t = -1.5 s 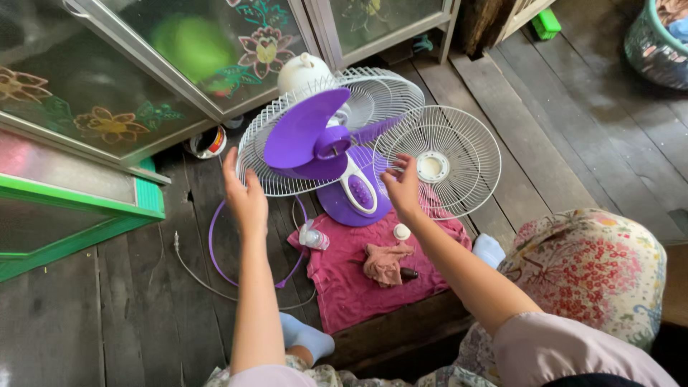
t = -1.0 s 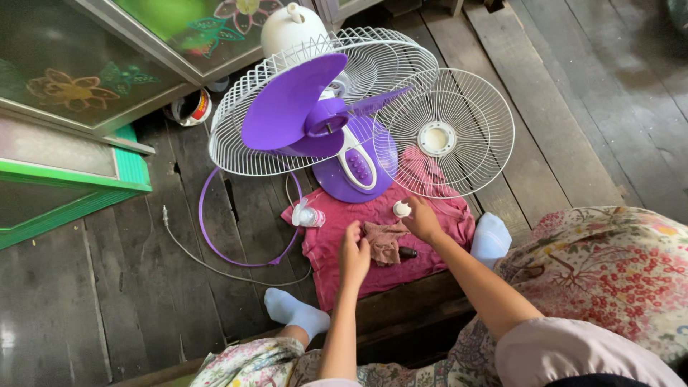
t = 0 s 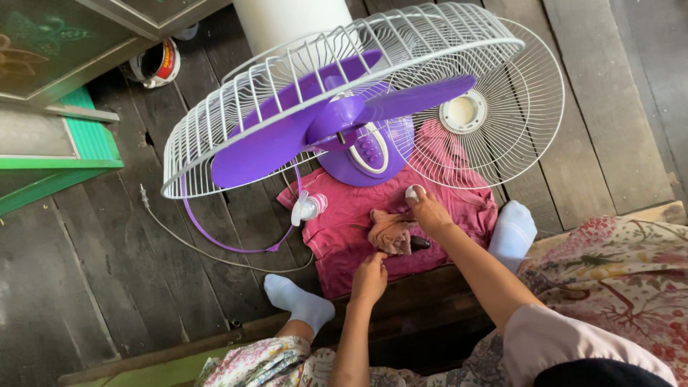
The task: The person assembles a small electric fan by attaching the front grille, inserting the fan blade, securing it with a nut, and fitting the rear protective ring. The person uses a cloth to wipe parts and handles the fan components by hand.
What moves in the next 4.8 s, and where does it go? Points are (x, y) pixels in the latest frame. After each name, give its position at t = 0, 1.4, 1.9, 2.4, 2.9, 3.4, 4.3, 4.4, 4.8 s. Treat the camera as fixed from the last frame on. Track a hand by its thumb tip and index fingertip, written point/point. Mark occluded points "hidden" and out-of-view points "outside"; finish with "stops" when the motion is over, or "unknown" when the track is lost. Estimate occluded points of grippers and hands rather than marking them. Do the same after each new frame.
white plastic blade nut: (415, 193) (366, 185) (354, 160) (349, 157) (358, 146) (357, 148) (360, 145) stops
purple fan blade: (338, 123) (338, 123) (316, 142) (329, 140) stops
left hand: (383, 266)/(384, 257) (267, 224)/(230, 207) (221, 201)/(189, 182) (194, 197)/(153, 158) (198, 198)/(184, 169) (200, 198)/(185, 169) (204, 198)/(191, 167) (203, 199)/(187, 170) (203, 200)/(187, 171)
right hand: (421, 213)/(407, 199) (381, 209)/(377, 191) (348, 190)/(365, 171) (335, 184)/(354, 165) (343, 177)/(363, 160) (335, 172)/(352, 159) (341, 164)/(363, 154) (347, 158)/(363, 151) (347, 164)/(366, 155)

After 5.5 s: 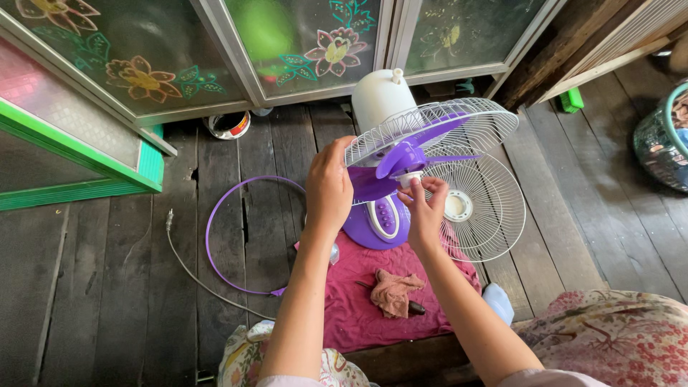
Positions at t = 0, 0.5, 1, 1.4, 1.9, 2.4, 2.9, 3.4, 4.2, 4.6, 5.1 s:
right hand: (416, 179)/(421, 178) (418, 182)/(423, 177) (417, 184)/(421, 180) (413, 185)/(419, 181) (416, 183)/(417, 182) (418, 182)/(414, 185) (415, 182)/(421, 182) (416, 182)/(422, 181) (414, 179)/(417, 182) (422, 180)/(406, 184) (420, 182)/(412, 182)

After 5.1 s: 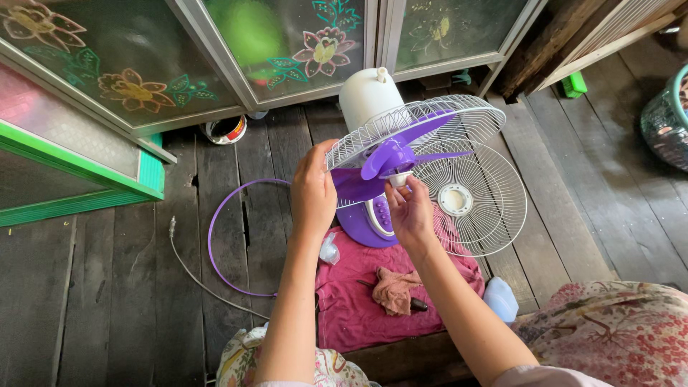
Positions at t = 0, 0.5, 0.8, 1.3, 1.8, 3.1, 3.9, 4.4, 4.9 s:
left hand: (324, 170)/(334, 143) (323, 171)/(331, 144) (323, 171)/(331, 144) (320, 169)/(326, 140) (393, 166)/(392, 146) stops
right hand: (412, 178)/(404, 179) (412, 177)/(411, 179) (409, 175)/(407, 180) (398, 182)/(411, 177) (387, 188)/(405, 179) (410, 176)/(412, 178) (398, 182)/(410, 175) (399, 182)/(408, 178) (414, 188)/(420, 178)

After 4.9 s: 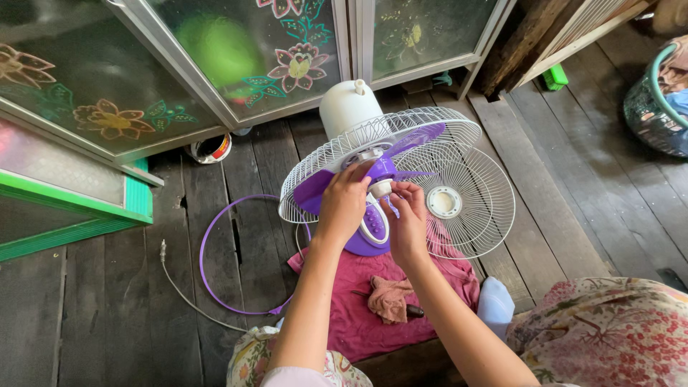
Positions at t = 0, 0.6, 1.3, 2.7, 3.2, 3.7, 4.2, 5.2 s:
right hand: (396, 197)/(401, 187) (389, 200)/(393, 187) (397, 193)/(403, 184) (393, 187)/(381, 193) (402, 191)/(397, 190) (386, 189)/(391, 184) (391, 185)/(378, 188) (394, 185)/(379, 188)

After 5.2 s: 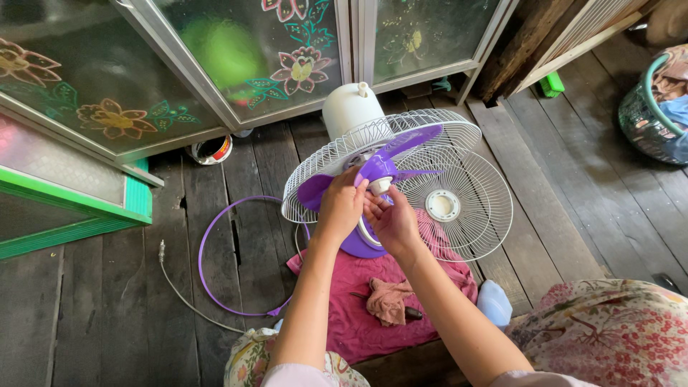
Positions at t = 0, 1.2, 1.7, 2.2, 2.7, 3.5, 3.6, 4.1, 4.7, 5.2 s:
left hand: (366, 181)/(366, 165) (362, 181)/(364, 165) (373, 180)/(374, 158) (347, 195)/(320, 165) (374, 203)/(386, 175) (369, 187)/(374, 158) (369, 187)/(373, 158) (368, 187)/(371, 160) (374, 182)/(370, 162) (369, 182)/(363, 163)
right hand: (393, 185)/(378, 188) (391, 185)/(385, 188) (387, 187)/(383, 189) (385, 185)/(382, 187) (383, 184)/(381, 185) (390, 185)/(382, 186) (394, 184)/(375, 187) (392, 184)/(385, 188) (390, 183)/(380, 188) (377, 184)/(373, 199)

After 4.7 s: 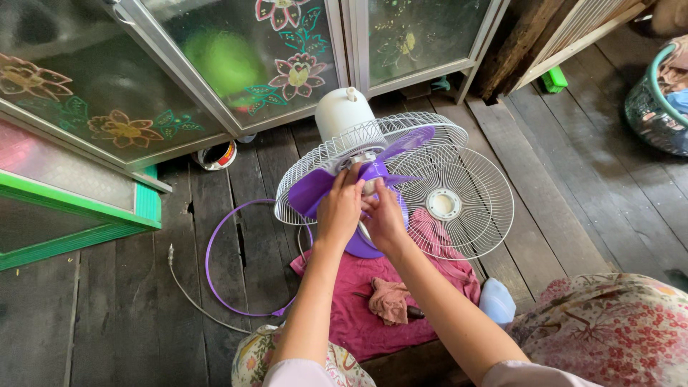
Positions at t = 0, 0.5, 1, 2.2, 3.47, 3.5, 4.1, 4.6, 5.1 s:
thin purple grille ring: (260, 258) (260, 258) (260, 258) (260, 258) (260, 258) (260, 258) (260, 258) (256, 249) (254, 244)
left hand: (362, 181)/(358, 162) (358, 181)/(352, 163) (358, 181)/(352, 172) (353, 181)/(349, 170) (353, 213)/(342, 187) (352, 216)/(342, 192) (284, 269)/(285, 267) (294, 285)/(292, 279) (291, 278)/(291, 276)
right hand: (380, 182)/(372, 187) (368, 184)/(366, 198) (379, 180)/(363, 196) (360, 189)/(368, 205) (392, 204)/(387, 176) (393, 205)/(387, 177) (374, 278)/(368, 263) (383, 281)/(380, 271) (388, 282)/(384, 275)

